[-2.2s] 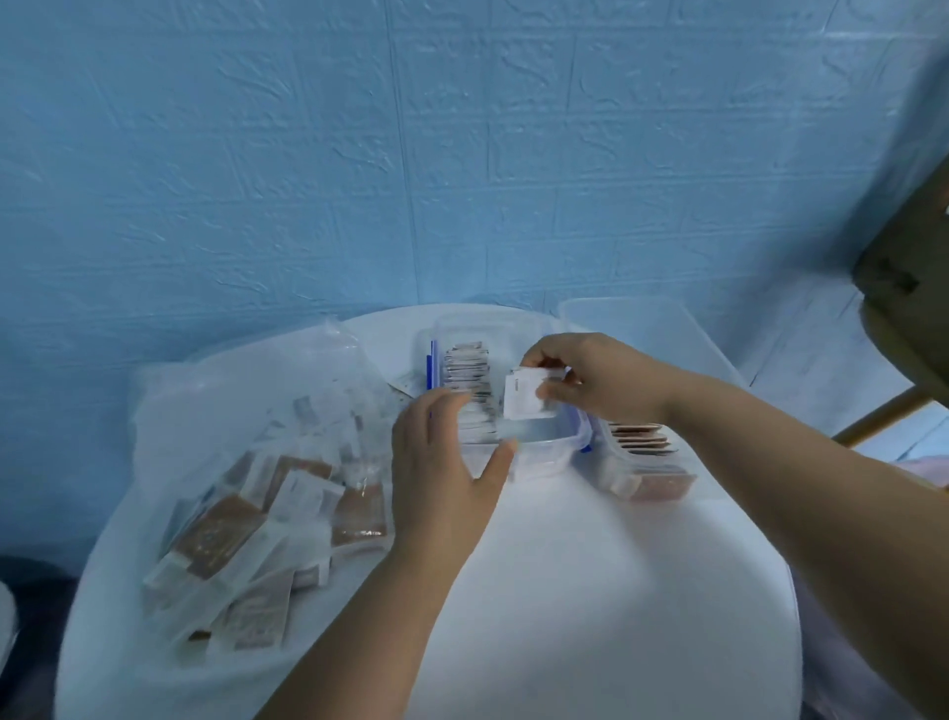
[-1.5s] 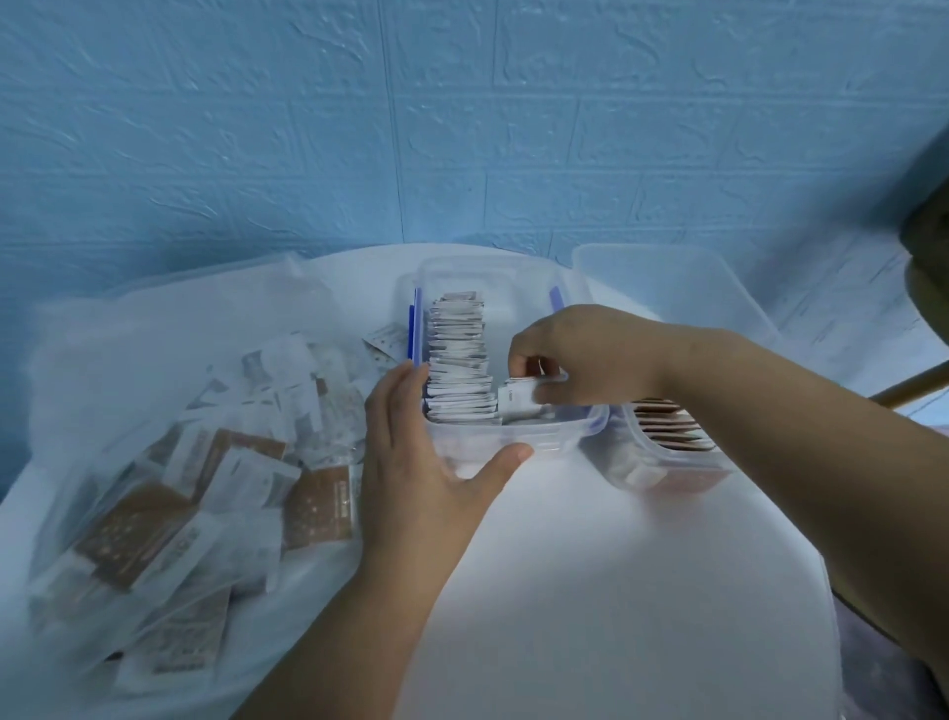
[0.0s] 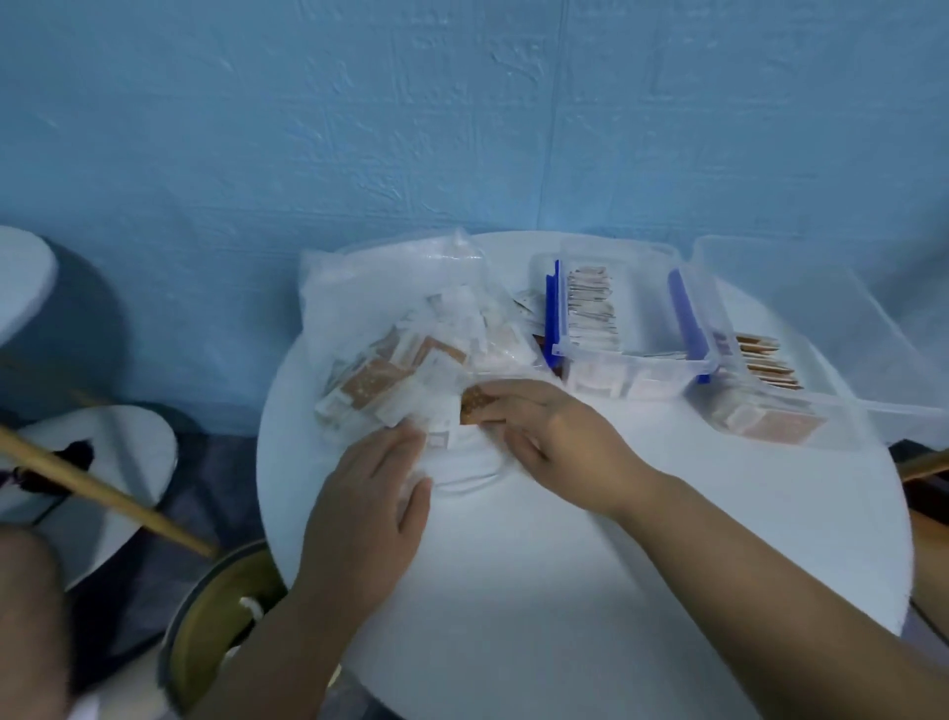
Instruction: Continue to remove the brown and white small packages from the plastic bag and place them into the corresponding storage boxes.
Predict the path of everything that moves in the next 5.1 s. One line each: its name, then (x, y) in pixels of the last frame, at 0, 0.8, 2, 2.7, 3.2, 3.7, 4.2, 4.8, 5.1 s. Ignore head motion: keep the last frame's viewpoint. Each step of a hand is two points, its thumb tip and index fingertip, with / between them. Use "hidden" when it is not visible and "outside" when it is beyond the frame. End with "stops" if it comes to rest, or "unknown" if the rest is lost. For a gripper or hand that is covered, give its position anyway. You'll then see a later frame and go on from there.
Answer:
stack of brown-and-white packets: hidden hidden (517, 411) (361, 421) (364, 421) (460, 431) (586, 490) (588, 504) (585, 501)
left hand: (422, 473)/(417, 437) (423, 449)/(421, 425) (429, 403)/(432, 397) (350, 418)/(335, 408) (355, 417)/(338, 408) (468, 436)/(448, 408) (567, 502)/(561, 462) (557, 474)/(581, 486) (572, 478)/(590, 474)
right hand: (502, 427)/(470, 421) (494, 417)/(474, 408) (521, 412)/(511, 399) (453, 447)/(458, 426) (421, 447)/(452, 444) (542, 465)/(551, 423) (607, 495)/(626, 483) (607, 507)/(596, 472) (587, 512)/(579, 456)

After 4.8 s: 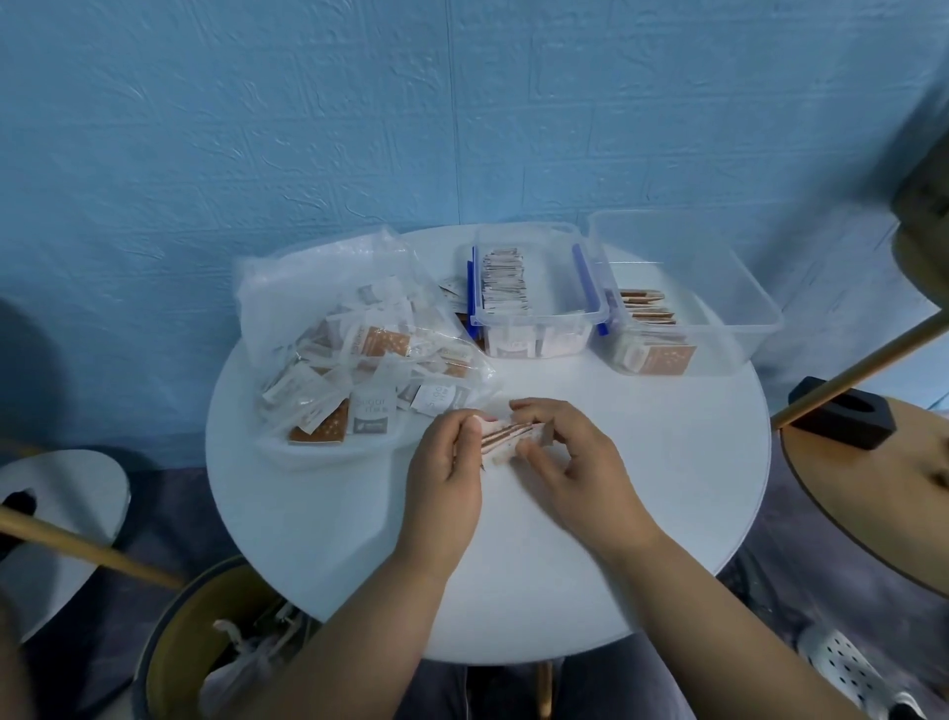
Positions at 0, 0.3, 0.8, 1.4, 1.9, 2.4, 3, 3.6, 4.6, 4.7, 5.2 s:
stack of brown-and-white packets: (506, 439) (503, 437) (502, 433) (514, 433) (643, 301) (629, 271) (633, 280) stops
small stack of white packets: hidden hidden hidden hidden hidden hidden hidden hidden (395, 377) (395, 377) (399, 416)
left hand: (476, 417)/(498, 425) (485, 416)/(501, 411) (499, 450)/(496, 406) (502, 438)/(494, 407) (630, 308)/(616, 272) (642, 308)/(618, 299) (643, 308)/(615, 299) (644, 308)/(618, 303) (394, 430)/(402, 422) (389, 429)/(395, 418) (411, 427)/(382, 379)
right hand: (523, 441)/(509, 411) (510, 450)/(497, 403) (508, 450)/(499, 398) (523, 440)/(505, 403) (657, 302)/(640, 286) (641, 268)/(635, 258) (622, 269)/(626, 280) (630, 279)/(615, 280) (425, 417)/(432, 401) (417, 415)/(422, 389) (425, 425)/(425, 369)

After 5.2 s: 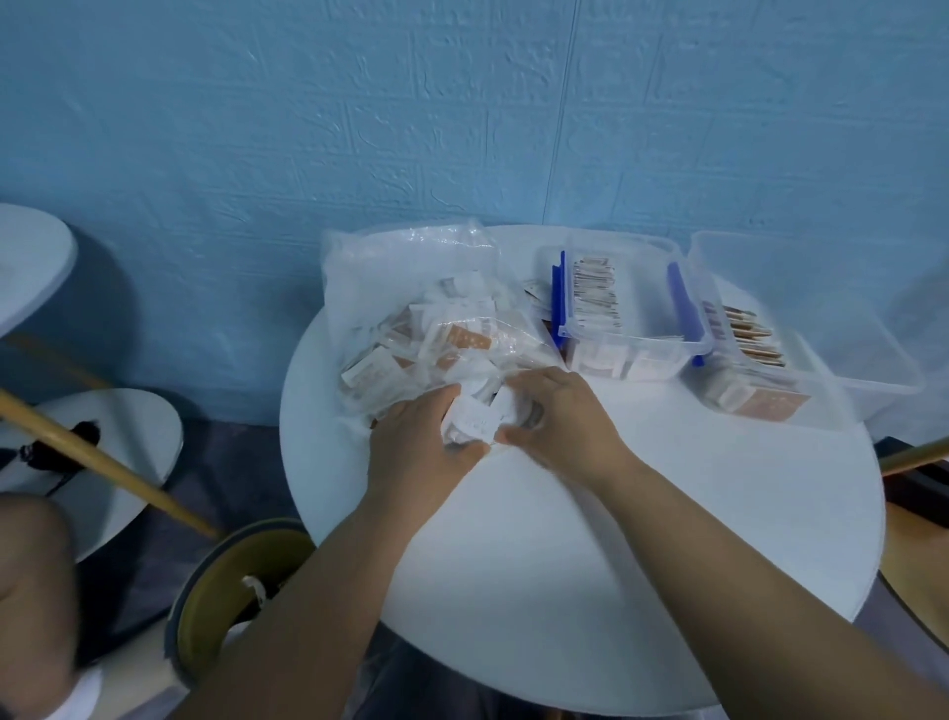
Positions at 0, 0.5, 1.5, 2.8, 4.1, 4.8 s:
small stack of white packets: (472, 419) (433, 388) (402, 382) (611, 456) (598, 467) (669, 348)
left hand: (484, 432)/(460, 378) (427, 391)/(422, 380) (393, 379)/(382, 367) (605, 468)/(606, 422) (591, 471)/(586, 465) (649, 355)/(640, 325)
right hand: (498, 432)/(502, 373) (507, 393)/(509, 391) (480, 403)/(490, 385) (619, 469)/(629, 417) (624, 465)/(605, 440) (659, 359)/(666, 341)

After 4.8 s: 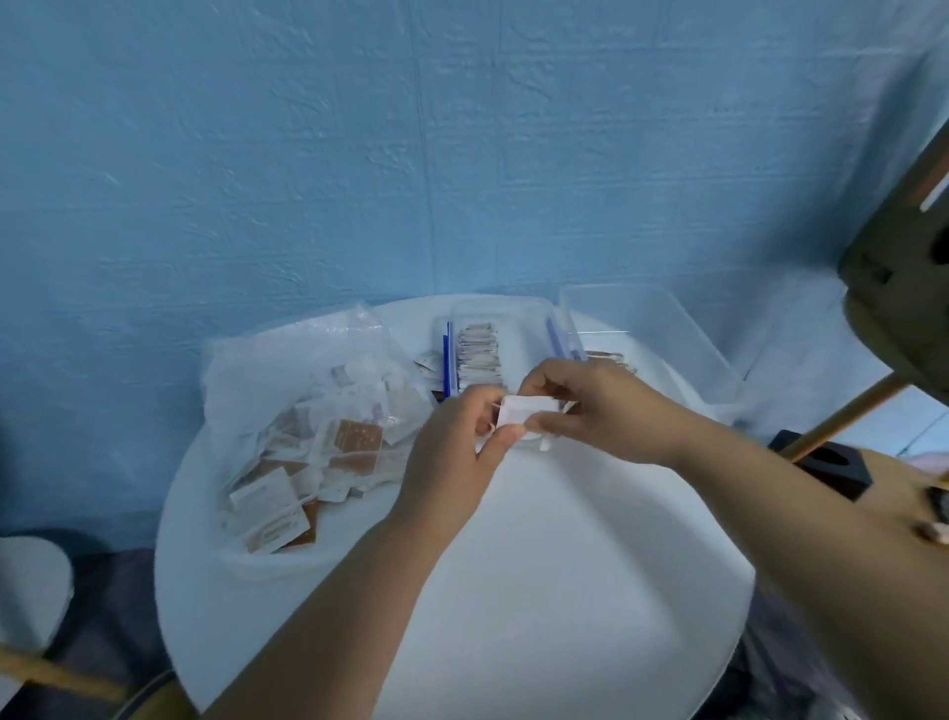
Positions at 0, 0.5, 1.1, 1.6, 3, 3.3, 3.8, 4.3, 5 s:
small stack of white packets: (528, 411) (543, 351) (530, 380) (534, 388) stops
stack of brown packets with white ends: hidden hidden hidden hidden (357, 485) (375, 501) (381, 506) (390, 492) (325, 513)
left hand: (517, 418)/(506, 391) (513, 404)/(469, 376) (512, 407)/(462, 379) (511, 407)/(459, 375) (343, 531)/(344, 504) (312, 523)/(328, 509) (340, 541)/(319, 495) (301, 516)/(283, 489) (324, 501)/(312, 485)
right hand: (524, 421)/(523, 405) (545, 353)/(536, 341) (532, 375)/(515, 370) (525, 375)/(516, 384) (368, 503)/(347, 465) (401, 494)/(388, 467) (382, 519)/(371, 456) (400, 496)/(378, 466) (416, 487)/(404, 475)

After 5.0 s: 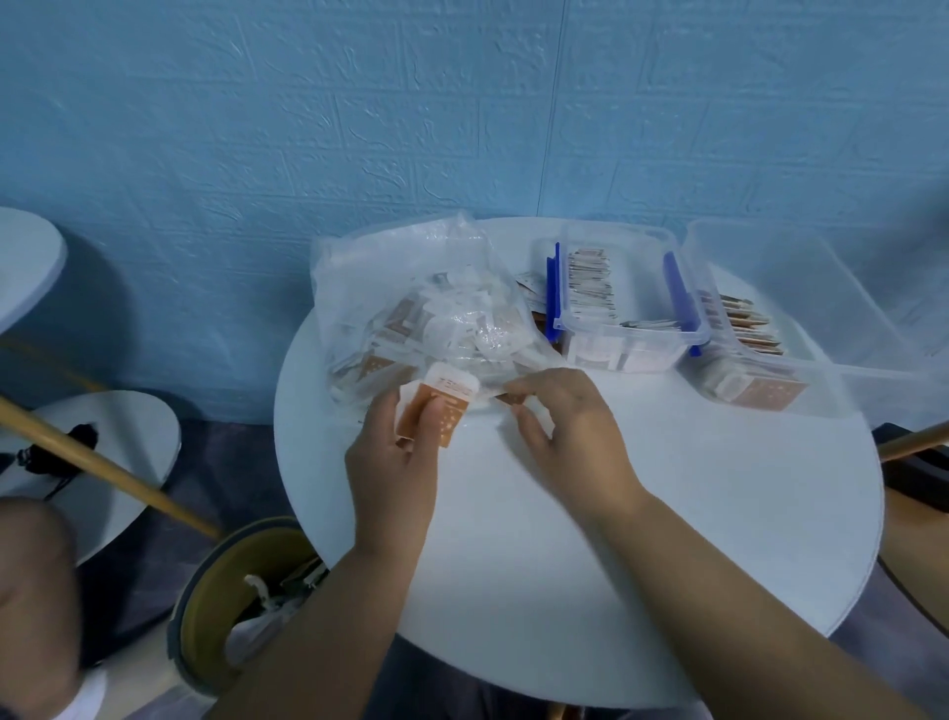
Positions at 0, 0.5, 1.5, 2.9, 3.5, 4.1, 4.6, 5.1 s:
stack of brown packets with white ends: (436, 407) (419, 399) (484, 428) (440, 400) (426, 399) (527, 431) (595, 478) (589, 473)
left hand: (438, 395)/(424, 379) (417, 387)/(401, 368) (455, 406)/(459, 401) (439, 392)/(422, 374) (423, 393)/(406, 377) (518, 424)/(508, 407) (569, 457)/(577, 436) (571, 474)/(573, 425)
right hand: (522, 400)/(509, 387) (477, 407)/(483, 349) (526, 426)/(511, 421) (476, 432)/(498, 379) (550, 443)/(548, 413) (591, 493)/(589, 462) (595, 489)/(624, 436) (602, 470)/(618, 428)

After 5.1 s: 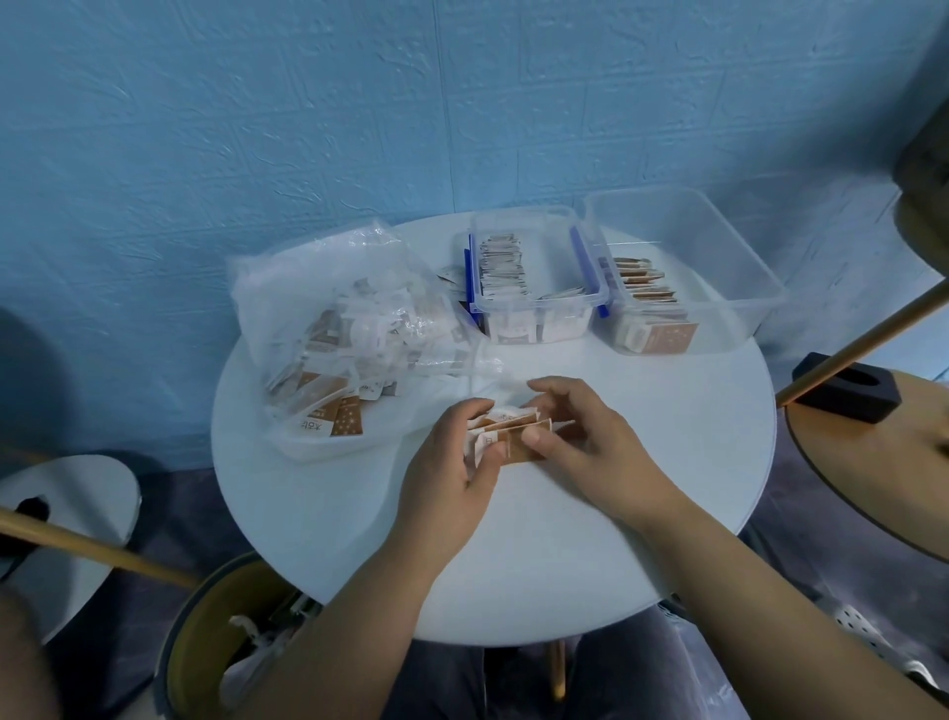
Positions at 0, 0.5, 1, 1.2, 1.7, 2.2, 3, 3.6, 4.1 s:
stack of brown packets with white ends: (512, 436) (509, 437) (514, 425) (520, 426) (643, 272) (639, 230) (626, 253) (629, 244) (629, 244)
left hand: (496, 441)/(492, 396) (516, 448)/(496, 396) (514, 433)/(498, 399) (521, 431)/(508, 399) (631, 293)/(601, 251) (650, 286)/(619, 278) (652, 287)/(617, 276) (609, 288)/(613, 273) (372, 415)/(368, 408)
right hand: (520, 431)/(527, 391) (525, 392)/(501, 398) (530, 428)/(507, 405) (532, 432)/(516, 410) (654, 282)/(648, 254) (648, 235)/(640, 220) (618, 258)/(617, 252) (609, 226)/(600, 223) (441, 395)/(423, 396)

